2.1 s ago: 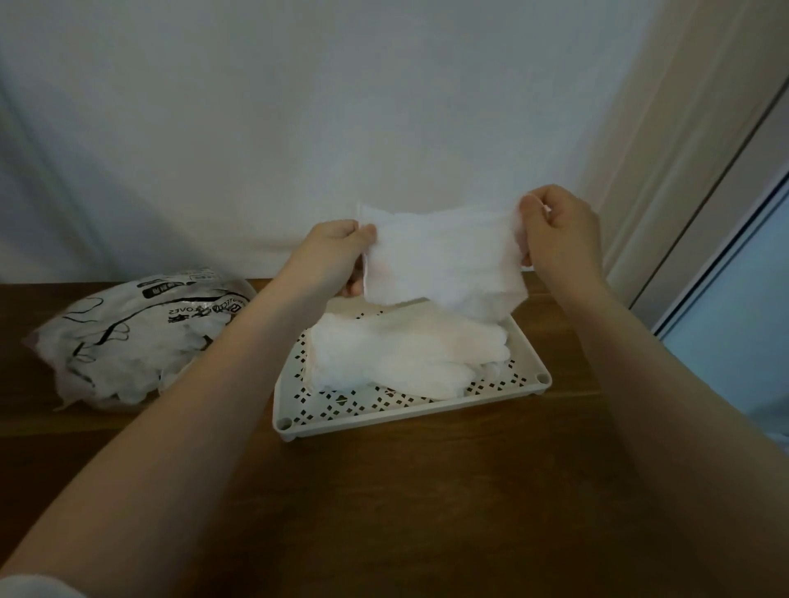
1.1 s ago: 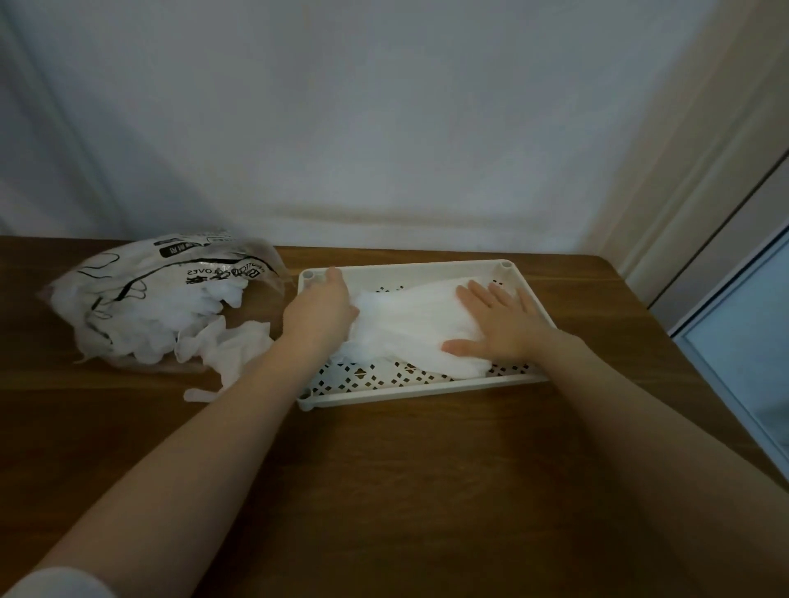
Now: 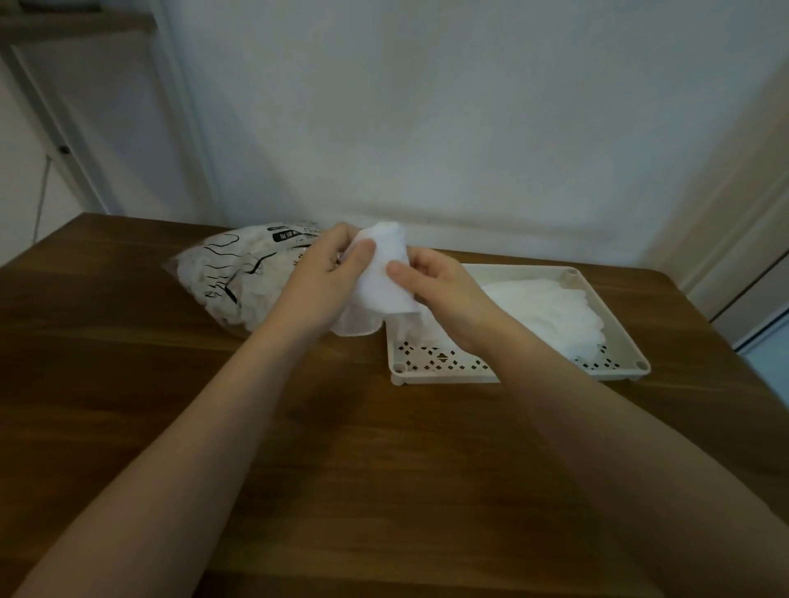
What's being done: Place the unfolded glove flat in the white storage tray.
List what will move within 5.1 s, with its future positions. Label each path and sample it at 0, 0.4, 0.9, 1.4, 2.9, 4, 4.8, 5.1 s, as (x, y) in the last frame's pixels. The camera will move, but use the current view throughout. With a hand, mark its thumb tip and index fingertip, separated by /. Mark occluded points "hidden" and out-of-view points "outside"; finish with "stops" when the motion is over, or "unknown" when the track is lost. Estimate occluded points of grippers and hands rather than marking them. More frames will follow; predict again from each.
white disposable glove: (380, 281) (448, 295) (492, 312) (504, 310) (510, 307) (485, 317) (527, 316) (527, 316)
printed clear plastic bag of gloves: (247, 274) (247, 274) (247, 274) (247, 274) (247, 274) (247, 274) (267, 272) (263, 269)
left hand: (374, 237)/(378, 250) (397, 244)/(402, 278) (441, 293)/(446, 297) (442, 279)/(431, 280) (463, 294)/(466, 297) (458, 333)/(440, 316) (290, 262)/(278, 268) (263, 237)/(277, 232)
right hand: (384, 267)/(377, 262) (494, 267)/(462, 246) (556, 256)/(518, 260) (560, 308)/(546, 291) (553, 316)/(543, 271) (500, 351)/(529, 289) (315, 301)/(304, 269) (293, 291)/(286, 252)

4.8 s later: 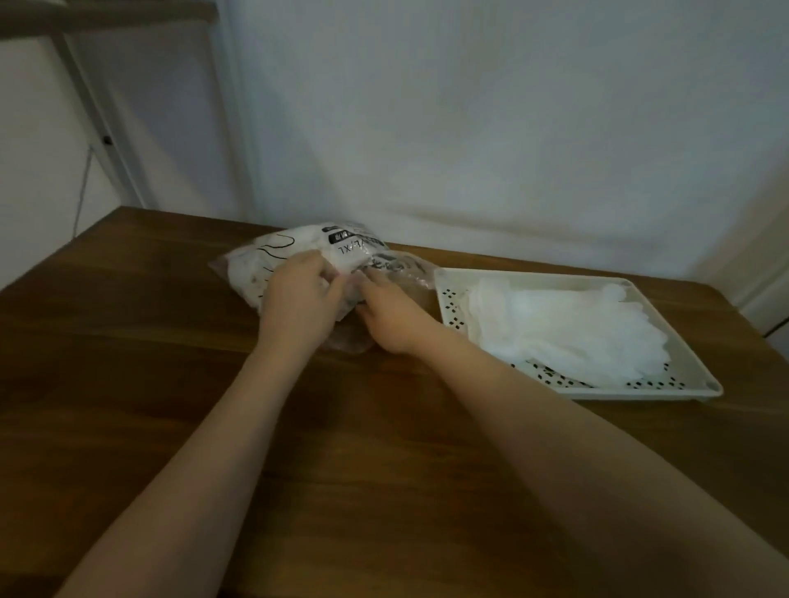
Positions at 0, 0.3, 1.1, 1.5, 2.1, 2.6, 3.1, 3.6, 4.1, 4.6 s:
white disposable glove: hidden hidden (415, 304) (445, 289) (461, 318) (569, 318) (614, 366) (682, 355) (633, 327) (601, 324)
printed clear plastic bag of gloves: (314, 274) (309, 270) (347, 296) (343, 293) (338, 291) (332, 283) stops
left hand: (348, 266)/(333, 271) (322, 239)/(335, 235) (389, 291)/(414, 291) (411, 292)/(388, 270) (363, 282)/(357, 268) (507, 301)/(496, 268) (537, 292)/(537, 305) (560, 320)/(561, 326) (514, 286)/(531, 277) (533, 303)/(521, 291)
right hand: (364, 306)/(351, 272) (339, 295)/(332, 254) (419, 303)/(419, 308) (473, 251)/(467, 269) (470, 323)/(476, 306) (544, 264)/(533, 286) (628, 299)/(613, 270) (623, 330)/(643, 332) (616, 309)/(634, 321) (563, 293)/(557, 264)

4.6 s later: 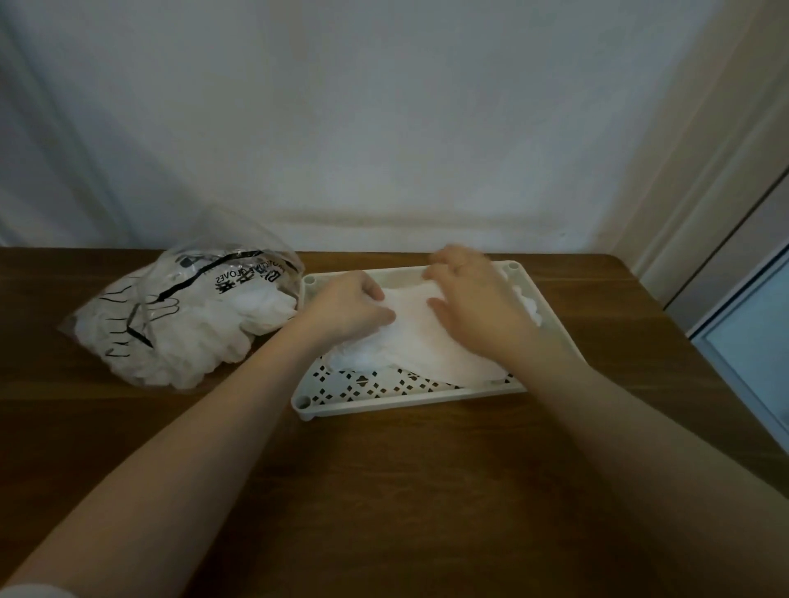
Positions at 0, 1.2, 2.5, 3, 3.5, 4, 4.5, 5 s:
white disposable glove: (422, 330) (381, 365) (381, 365) hidden hidden hidden hidden hidden
white disposable glove: hidden hidden (298, 342) (382, 334) (438, 331) (508, 316) (435, 325) (419, 327)
printed clear plastic bag of gloves: (185, 311) (169, 315) (182, 313) stops
left hand: (397, 306)/(387, 293) (219, 295)/(257, 282) (299, 324)/(303, 318) (347, 321)/(361, 309) (399, 297)/(407, 270) (429, 289)/(459, 297) (352, 288)/(385, 297) (376, 310)/(383, 296)
right hand: (425, 292)/(422, 260) (268, 323)/(253, 312) (327, 276)/(310, 282) (450, 292)/(428, 287) (489, 268)/(465, 267) (575, 282)/(551, 222) (498, 276)/(488, 270) (408, 342)/(408, 297)

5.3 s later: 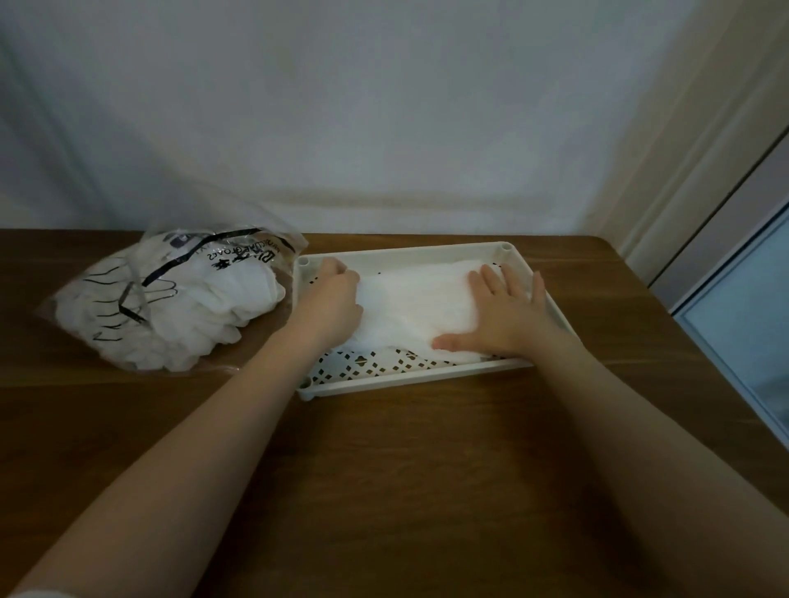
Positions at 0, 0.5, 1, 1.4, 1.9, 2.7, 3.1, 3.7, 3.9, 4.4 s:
white disposable glove: (422, 308) (457, 306) (457, 306) (457, 306) (457, 306) hidden hidden hidden hidden hidden
white disposable glove: hidden hidden hidden (178, 303) (175, 284) (348, 330) (374, 354) (382, 359) (435, 353) (465, 305)
printed clear plastic bag of gloves: (170, 296) (170, 296) (166, 293) (173, 295) (151, 299) (169, 296) stops
left hand: (357, 296)/(357, 271) (312, 265)/(336, 259) (170, 271)/(206, 249) (252, 298)/(242, 258) (253, 296)/(248, 232) (359, 234)/(372, 224) (373, 212)/(402, 212) (381, 222)/(387, 244) (384, 244)/(413, 252) (373, 272)/(368, 266)
right hand: (433, 340)/(469, 267) (332, 295)/(342, 290) (256, 286)/(256, 270) (264, 271)/(243, 264) (351, 240)/(350, 239) (402, 234)/(376, 243) (425, 223)/(414, 225) (401, 312)/(385, 314) (430, 294)/(406, 289) (493, 280)/(492, 291)

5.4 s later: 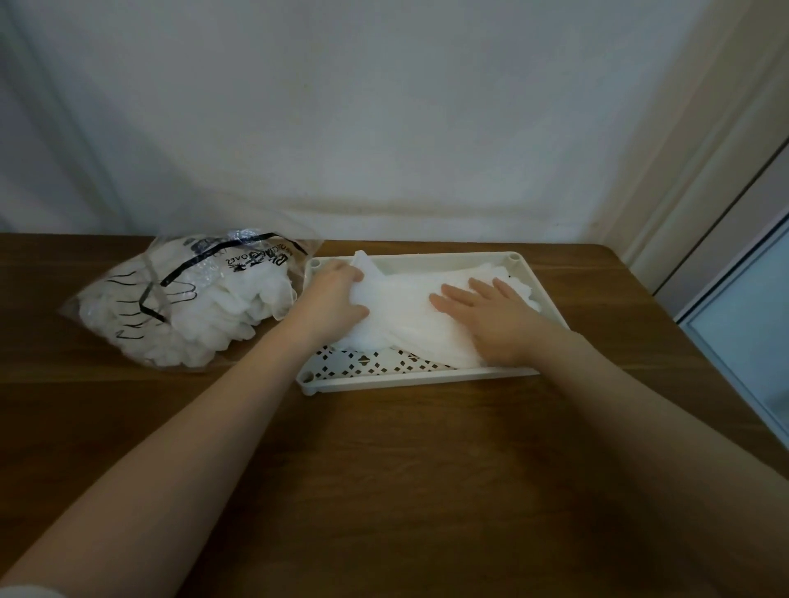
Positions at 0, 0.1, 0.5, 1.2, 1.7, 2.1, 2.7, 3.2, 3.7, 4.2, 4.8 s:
white disposable glove: hidden hidden hidden hidden (238, 306) (238, 279) (246, 242) (305, 338) (419, 347) (427, 330) (483, 234)
left hand: (365, 302)/(360, 264) (356, 308)/(354, 272) (363, 293)/(357, 265) (215, 283)/(234, 246) (266, 293)/(265, 272) (258, 290)/(255, 255) (274, 209)/(285, 229) (294, 225)/(295, 217) (386, 253)/(372, 283) (402, 193)/(376, 248) (410, 194)/(398, 173)
right hand: (480, 323)/(429, 285) (473, 333)/(437, 299) (431, 324)/(446, 275) (274, 300)/(273, 290) (268, 280)/(267, 293) (324, 223)/(303, 219) (315, 206)/(299, 223) (349, 260)/(339, 258) (408, 257)/(404, 271) (444, 277)/(435, 307) (506, 211)/(506, 234)

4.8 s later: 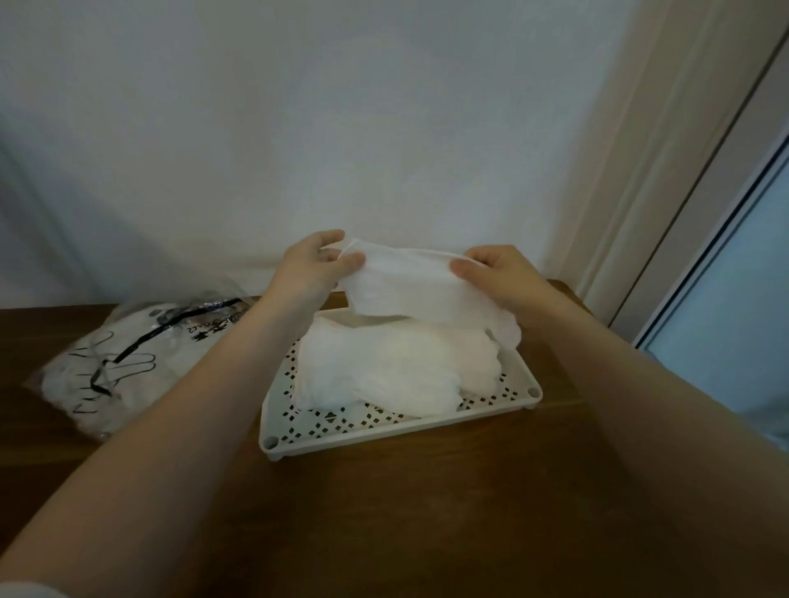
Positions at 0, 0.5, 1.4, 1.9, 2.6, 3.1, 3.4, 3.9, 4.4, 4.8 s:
white disposable glove: (425, 287) (403, 335) (382, 354) (359, 365) stops
white disposable glove: hidden hidden hidden hidden (229, 365) (207, 370) (220, 355) (280, 354) (318, 337) (337, 342)
printed clear plastic bag of gloves: (138, 360) (138, 360) (138, 360) (147, 364) (110, 368) (110, 368) (110, 368) (110, 368) (118, 366) (97, 379)
left hand: (361, 252)/(351, 233) (326, 341)/(345, 351) (351, 384)/(344, 342) (192, 330)/(211, 315) (221, 319)/(221, 327) (207, 307)/(221, 318) (243, 342)/(233, 298) (221, 336)/(236, 327) (217, 397)/(208, 333) (327, 342)/(342, 335)
right hand: (453, 260)/(455, 281) (446, 342)/(420, 335) (403, 378)/(425, 347) (262, 366)/(227, 334) (260, 330)/(255, 330) (212, 348)/(208, 332) (242, 322)/(229, 338) (286, 304)/(267, 313) (326, 275)/(307, 298) (367, 263)/(308, 292)

